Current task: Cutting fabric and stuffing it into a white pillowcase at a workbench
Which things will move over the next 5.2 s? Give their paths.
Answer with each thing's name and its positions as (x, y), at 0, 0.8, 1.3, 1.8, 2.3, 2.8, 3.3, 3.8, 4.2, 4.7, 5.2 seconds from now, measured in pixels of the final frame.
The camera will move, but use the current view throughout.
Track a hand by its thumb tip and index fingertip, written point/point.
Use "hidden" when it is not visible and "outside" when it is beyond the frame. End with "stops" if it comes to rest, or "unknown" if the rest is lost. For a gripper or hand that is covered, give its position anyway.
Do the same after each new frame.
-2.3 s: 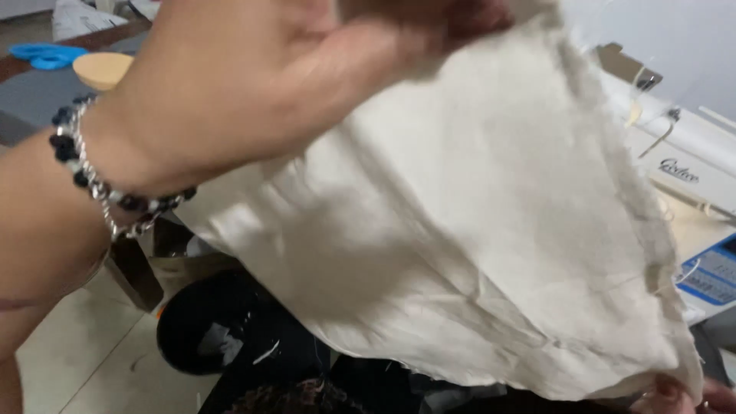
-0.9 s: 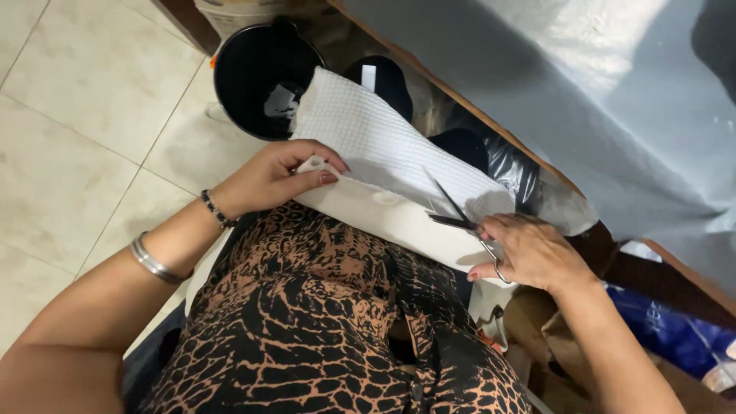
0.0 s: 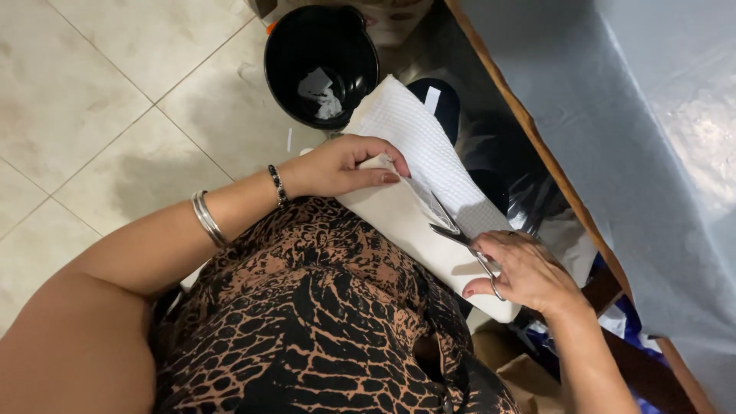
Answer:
white waffle fabric piece with cream backing: (420, 195) (418, 198) (419, 201) (429, 211) (419, 205) (414, 194) (416, 196) (404, 201) stops
silver metal scissors: (465, 241) (464, 237) (455, 227) (476, 205) (472, 235) (447, 207) (465, 200) (434, 192) (425, 178) (428, 178) (414, 137)
left hand: (397, 177)/(408, 171) (395, 175)/(404, 171) (396, 177)/(401, 175) (405, 215)/(424, 185) (436, 163)/(430, 166) (395, 96)/(393, 71) (396, 180)/(392, 146) (391, 166)/(400, 161) (400, 160)/(405, 157) (398, 161)/(399, 164) (388, 191)/(400, 126)
right hand: (466, 296)/(480, 261) (463, 293)/(481, 259) (451, 268)/(471, 250) (465, 268)/(463, 232) (461, 284)/(482, 256) (441, 262)/(469, 235) (450, 251)/(468, 229) (422, 243)/(448, 215) (416, 230)/(447, 207) (420, 226)/(448, 211) (388, 181)/(405, 166)

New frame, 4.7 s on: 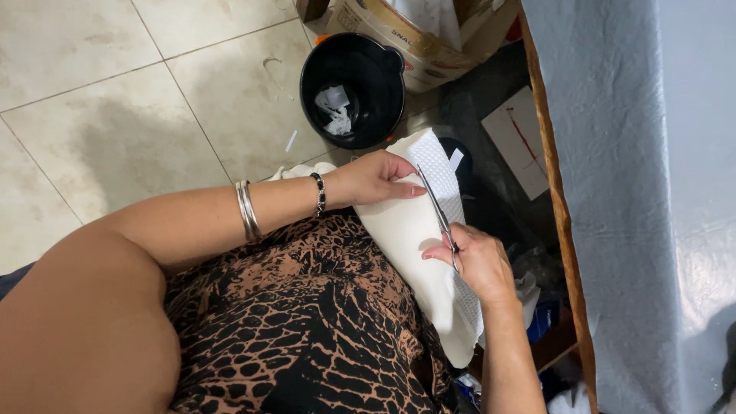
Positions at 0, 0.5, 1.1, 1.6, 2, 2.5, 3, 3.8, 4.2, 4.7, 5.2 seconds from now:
white waffle fabric piece with cream backing: (421, 230) (418, 231) (521, 293) (522, 276) (420, 234) (420, 231) (430, 242) (436, 245) (429, 238) (424, 231) (425, 226)
silver metal scissors: (440, 216) (443, 179) (477, 275) (499, 335) (512, 375) (504, 388) (491, 344) (485, 311) (492, 317) (492, 315) (492, 290)
left hand: (425, 195)/(424, 198) (408, 219)/(427, 165) (424, 226)/(428, 206) (518, 229)/(541, 230) (407, 217)/(396, 204) (435, 292)/(445, 275) (478, 260)/(457, 262) (500, 252)/(479, 253) (497, 232)/(480, 242) (443, 181)/(415, 171) (409, 188)/(410, 184)
right hand: (425, 257)/(451, 249) (411, 210)/(427, 201) (647, 381)/(692, 397) (706, 385)/(718, 397) (469, 363)/(476, 366) (465, 370)/(471, 374) (465, 371)/(487, 350) (469, 353)/(495, 344) (468, 346)/(484, 324) (464, 314)/(474, 310) (474, 306)/(489, 297)

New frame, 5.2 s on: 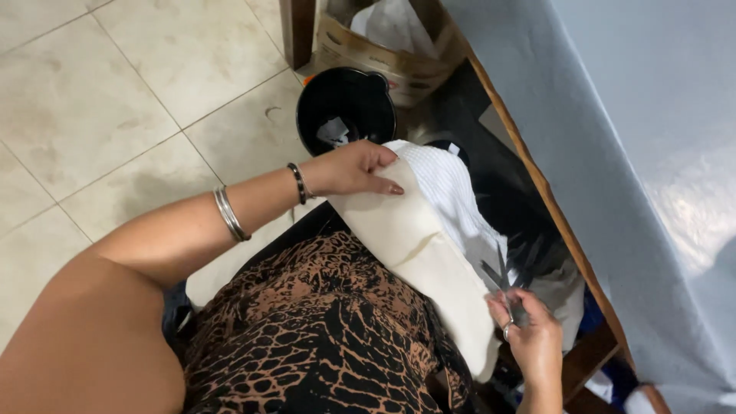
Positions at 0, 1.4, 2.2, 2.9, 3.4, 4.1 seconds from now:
white waffle fabric piece with cream backing: (425, 230) (420, 245) (464, 275) (401, 200) (403, 209) (416, 215)
silver metal scissors: (506, 290) (509, 235) (616, 307) (487, 309) (491, 298) (502, 320)
left hand: (401, 194)/(403, 191) (453, 233)/(444, 228) (398, 248)/(404, 214) (382, 219)/(373, 220) (457, 293)/(454, 282) (483, 281)/(478, 271)
right hand: (489, 308)/(504, 297) (452, 255)/(466, 248) (530, 292)/(548, 286) (456, 322)/(467, 321) (452, 312)/(464, 303) (494, 366)/(520, 359)

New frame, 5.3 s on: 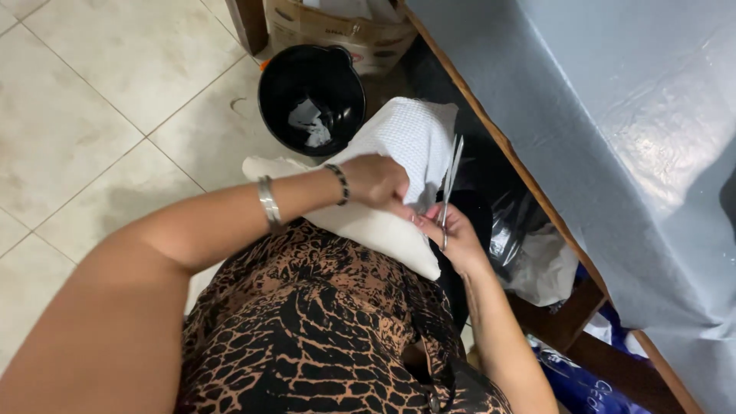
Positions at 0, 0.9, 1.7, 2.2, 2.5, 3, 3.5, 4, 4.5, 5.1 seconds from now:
white waffle fabric piece with cream backing: (385, 184) (373, 198) (362, 193) (398, 197) (399, 199) (402, 208) (398, 213) (389, 210) (387, 201) (382, 200)
silver metal scissors: (447, 195) (433, 250) (435, 225) (551, 316) (542, 322) (510, 278) (471, 270) (460, 255) (410, 182) (441, 172)
left hand: (404, 220)/(393, 207) (423, 191)/(415, 193) (350, 178)/(339, 162) (350, 194)/(353, 173) (385, 243)/(399, 223) (423, 245)/(427, 229) (426, 163)/(436, 162) (371, 215)/(364, 192) (367, 204)/(387, 171) (385, 188)/(383, 164)
right hand: (420, 222)/(430, 216) (435, 294)/(453, 277) (416, 249)/(425, 234) (496, 297)/(517, 291) (506, 329)/(520, 323) (482, 304)/(504, 281) (461, 313)/(475, 297) (450, 294)/(461, 273) (388, 211)/(400, 198) (413, 197)/(415, 198)

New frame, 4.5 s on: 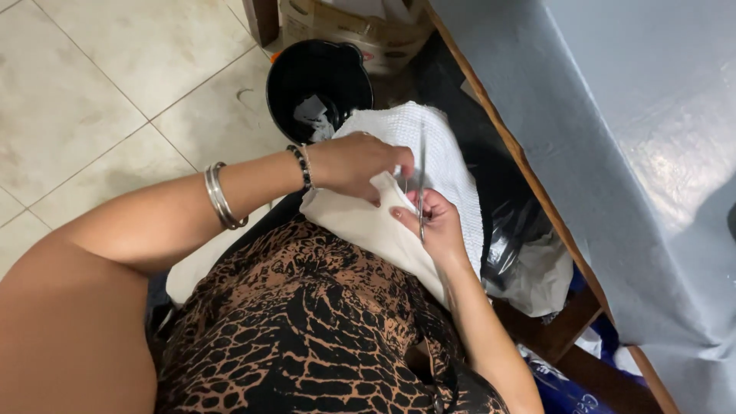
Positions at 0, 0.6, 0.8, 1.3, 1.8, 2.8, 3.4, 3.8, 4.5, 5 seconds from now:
white waffle fabric piece with cream backing: (397, 201) (392, 200) (392, 204) (397, 208) (400, 209) (403, 202) (415, 204) (419, 206) (416, 205) (410, 202)
silver metal scissors: (421, 184) (453, 176) (470, 182) (483, 199) (445, 246) (463, 203) (488, 292) (464, 278) (461, 273) (477, 262)
left hand: (378, 203)/(401, 172) (399, 189)/(397, 164) (407, 182)/(404, 160) (406, 174)/(398, 167) (402, 180)/(397, 170) (399, 186)/(396, 175) (403, 193)/(403, 185) (400, 198)/(404, 188) (402, 199)/(403, 189) (400, 196)/(400, 183)
right hand: (397, 212)/(409, 199) (422, 199)/(424, 200) (432, 194)/(432, 198) (449, 223)/(452, 218) (438, 291)/(458, 278) (432, 232)/(438, 221) (474, 318)/(482, 299) (458, 315)/(477, 305) (452, 308)/(471, 299) (461, 303)/(464, 282)

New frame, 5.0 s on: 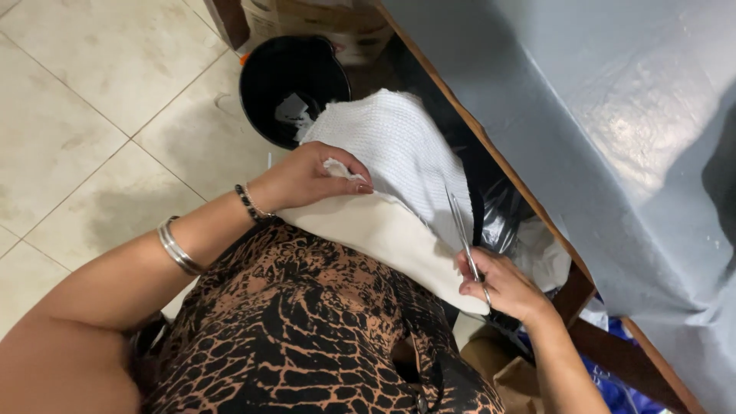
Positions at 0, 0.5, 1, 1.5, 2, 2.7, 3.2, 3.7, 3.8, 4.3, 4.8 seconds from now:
white waffle fabric piece with cream backing: (385, 195) (375, 201) (375, 200) (377, 204) (376, 205) (379, 204) (365, 201) (358, 201) (362, 199) (358, 201) (355, 203)
silver metal scissors: (467, 248) (436, 219) (451, 157) (429, 228) (423, 225) (428, 228) (434, 217) (415, 197) (413, 198) (396, 191) (395, 192)
left hand: (374, 191)/(374, 177) (373, 183)/(374, 177) (372, 198)/(371, 171) (377, 209)/(373, 183) (380, 212)/(374, 191) (383, 211)/(377, 182) (364, 187)/(365, 170) (353, 145)/(358, 168) (358, 163)/(361, 170) (359, 179)/(357, 184) (353, 181)/(348, 193)
right hand: (454, 292)/(457, 270) (411, 255)/(429, 226) (406, 183)/(414, 180) (427, 284)/(445, 254) (421, 277)/(443, 254) (432, 277)/(453, 258) (420, 270)/(437, 240) (405, 255)/(426, 221) (403, 258)/(425, 221) (388, 245)/(414, 212) (390, 250)/(418, 219)

